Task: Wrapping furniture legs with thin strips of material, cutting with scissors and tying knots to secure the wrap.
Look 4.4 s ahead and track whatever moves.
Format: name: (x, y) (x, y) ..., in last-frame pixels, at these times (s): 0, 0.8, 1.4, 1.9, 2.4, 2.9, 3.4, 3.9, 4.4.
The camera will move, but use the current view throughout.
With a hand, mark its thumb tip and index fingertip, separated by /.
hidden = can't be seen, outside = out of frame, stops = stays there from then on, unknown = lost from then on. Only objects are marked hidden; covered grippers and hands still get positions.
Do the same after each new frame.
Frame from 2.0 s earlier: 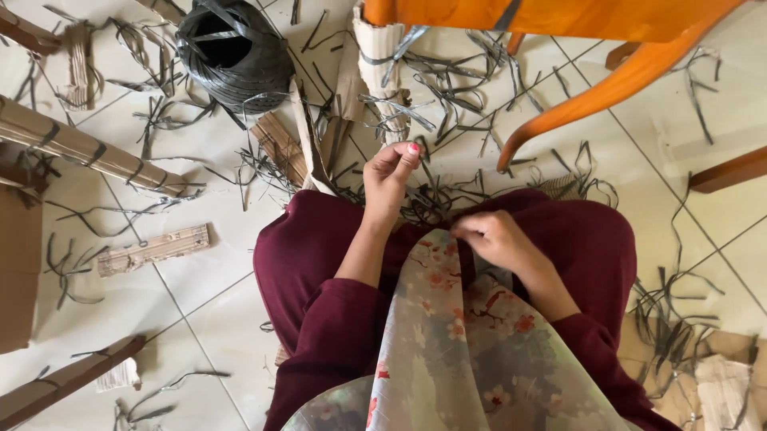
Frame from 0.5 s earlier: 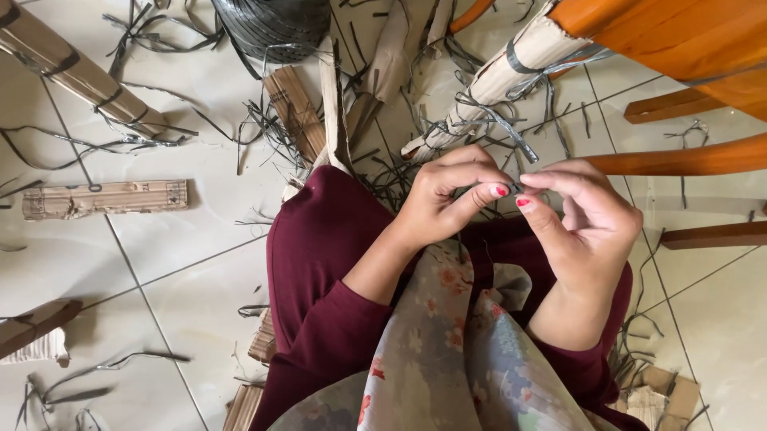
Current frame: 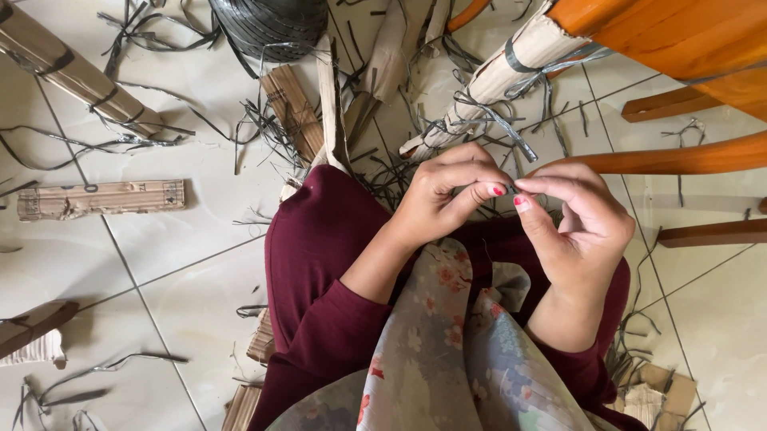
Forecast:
left hand: (501, 190)/(509, 188) (508, 211)/(510, 191) (496, 184)/(511, 190) (507, 194)/(505, 179) (502, 177)/(507, 171) (502, 177)/(505, 174) stops
right hand: (513, 202)/(524, 182) (501, 178)/(514, 175) (523, 172)/(519, 175) (519, 174)/(520, 178) (513, 176)/(524, 193) (511, 178)/(525, 187) (499, 182)/(511, 193) (509, 177)/(524, 193) (503, 178)/(517, 182)

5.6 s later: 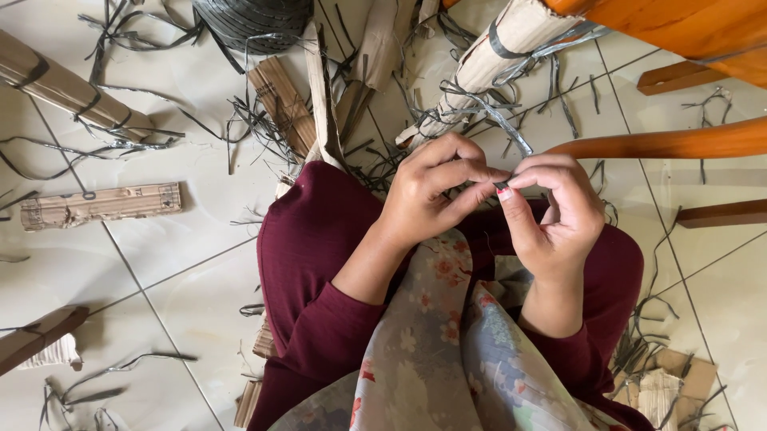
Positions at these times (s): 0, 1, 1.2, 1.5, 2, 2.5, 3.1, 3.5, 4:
dark grey plastic twine strip: (501, 186) (495, 181) (493, 183) (494, 181) (481, 189) (476, 187) (475, 187) (484, 185) (483, 181)
left hand: (499, 179)/(499, 177) (499, 179)/(497, 176) (498, 179)/(494, 176) (496, 182)/(490, 174) (477, 176)/(486, 173) (475, 189)/(483, 185) (472, 183)/(480, 177) (479, 187)/(476, 181) (484, 181)/(482, 173)
right hand: (506, 176)/(513, 186) (502, 173)/(510, 182) (501, 172)/(508, 182) (499, 172)/(507, 181) (489, 176)/(496, 172) (486, 180)/(495, 178) (486, 176)/(491, 184) (482, 179)/(493, 183) (477, 183)/(488, 181)

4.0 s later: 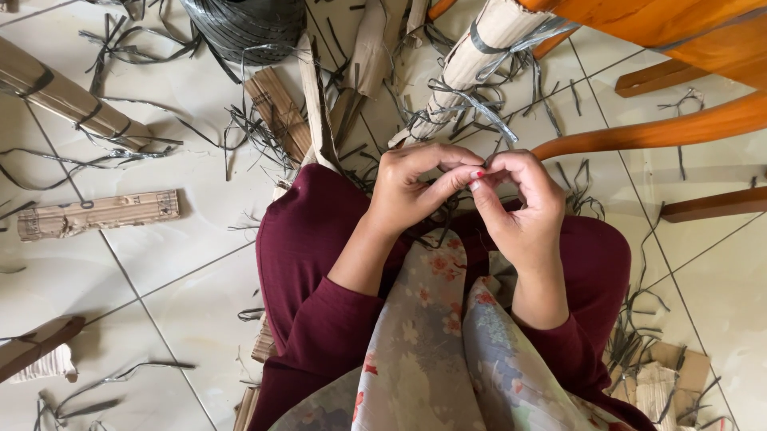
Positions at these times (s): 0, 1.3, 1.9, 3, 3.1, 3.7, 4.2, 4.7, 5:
dark grey plastic twine strip: (482, 170) (489, 173) (487, 174) (477, 173) (478, 173) (476, 176) (480, 175) (477, 180) (471, 182)
left hand: (482, 170)/(481, 161) (485, 170)/(485, 161) (488, 171)/(486, 161) (478, 162)/(477, 156) (477, 162)/(476, 156) (471, 167)/(472, 160) (479, 178)/(480, 152) (475, 175)/(469, 172) (478, 186)/(465, 178)

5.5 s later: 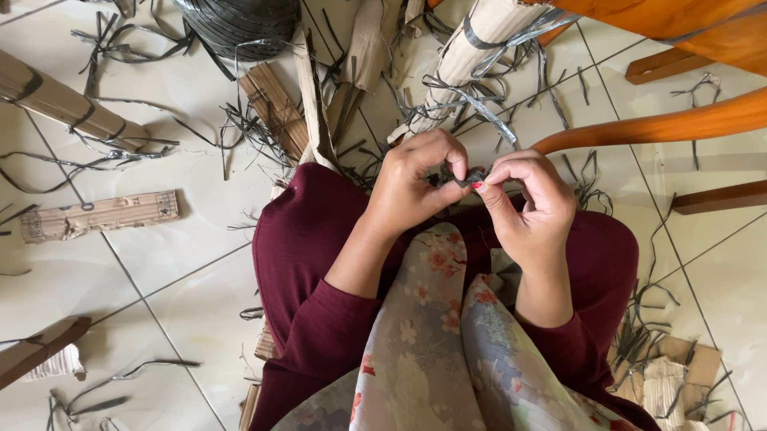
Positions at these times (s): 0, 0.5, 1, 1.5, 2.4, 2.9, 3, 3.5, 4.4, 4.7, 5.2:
dark grey plastic twine strip: (471, 177) (474, 176) (469, 172) (467, 175) (465, 175) (465, 175) (465, 174) (464, 175) (463, 187) (462, 201) (448, 208)
left hand: (482, 178)/(460, 177) (476, 170)/(459, 176) (473, 167)/(454, 170) (469, 176)/(458, 171) (470, 181)/(462, 168) (464, 181)/(462, 167) (465, 181)/(463, 167) (465, 181)/(460, 164) (470, 179)/(477, 181) (471, 187)/(478, 191) (454, 192)/(457, 188)
right hand: (478, 171)/(490, 182) (480, 168)/(494, 178) (475, 167)/(480, 170) (474, 164)/(478, 167) (473, 163)/(477, 166) (471, 162)/(473, 163) (471, 163)/(473, 164) (471, 166)/(474, 165) (465, 183)/(474, 176) (472, 191)/(479, 186) (460, 195)/(466, 189)

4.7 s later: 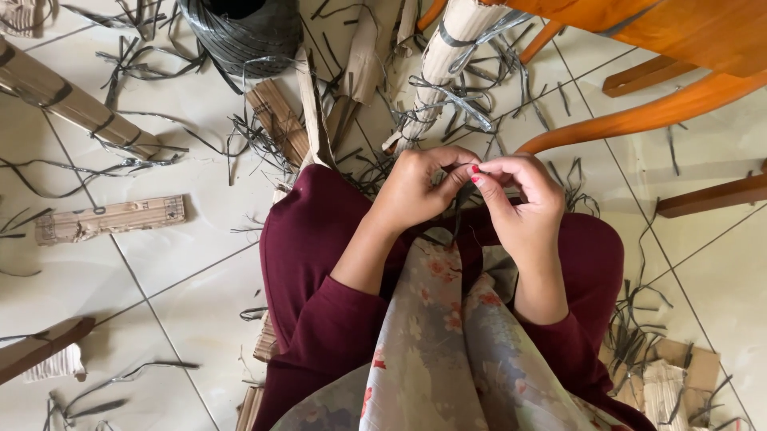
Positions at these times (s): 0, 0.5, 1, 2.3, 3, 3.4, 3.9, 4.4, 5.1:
dark grey plastic twine strip: (465, 180) (451, 189) (446, 191) (442, 225) (398, 183) (473, 186) (494, 185) stops
left hand: (473, 165)/(480, 169) (457, 174)/(459, 171) (448, 164)/(454, 159) (406, 127)/(410, 129) (387, 164)/(388, 172) (454, 192)/(468, 163) (476, 187)/(476, 182) (474, 184)/(477, 181) (469, 186)/(470, 181)
right hand: (473, 170)/(480, 166) (463, 176)/(468, 170) (462, 173)/(463, 178) (478, 292)/(530, 290) (465, 231)/(475, 212) (473, 204)/(482, 181) (471, 184)/(485, 175) (478, 179)/(488, 173) (483, 189)/(479, 180)

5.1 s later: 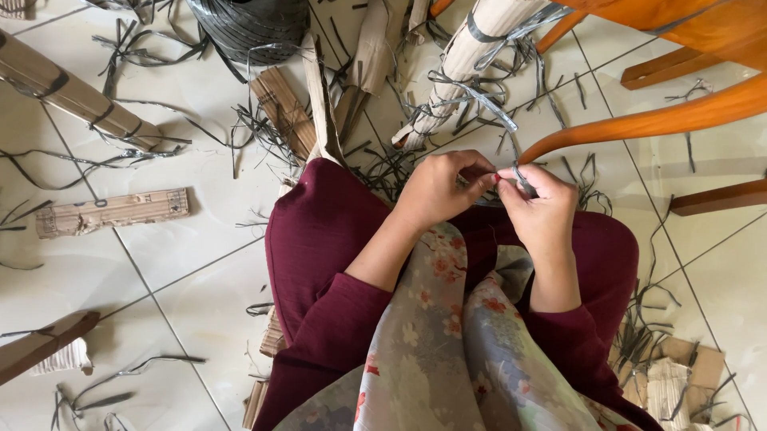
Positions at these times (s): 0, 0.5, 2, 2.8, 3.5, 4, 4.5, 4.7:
dark grey plastic twine strip: (513, 180) (512, 179) (485, 177) (498, 174) (498, 172) (493, 171) (490, 180) (487, 174)
left hand: (489, 177)/(490, 171) (487, 181)/(486, 174) (465, 175)/(476, 156) (483, 172)/(483, 157) (480, 176)/(486, 149) (479, 181)/(484, 151) (468, 136)/(456, 121) (457, 126)/(446, 119)
right hand: (502, 181)/(499, 171) (498, 181)/(499, 177) (471, 180)/(475, 176) (486, 174)/(489, 181) (491, 174)/(496, 166) (484, 180)/(491, 176) (536, 187)/(544, 187) (529, 187)/(537, 188)

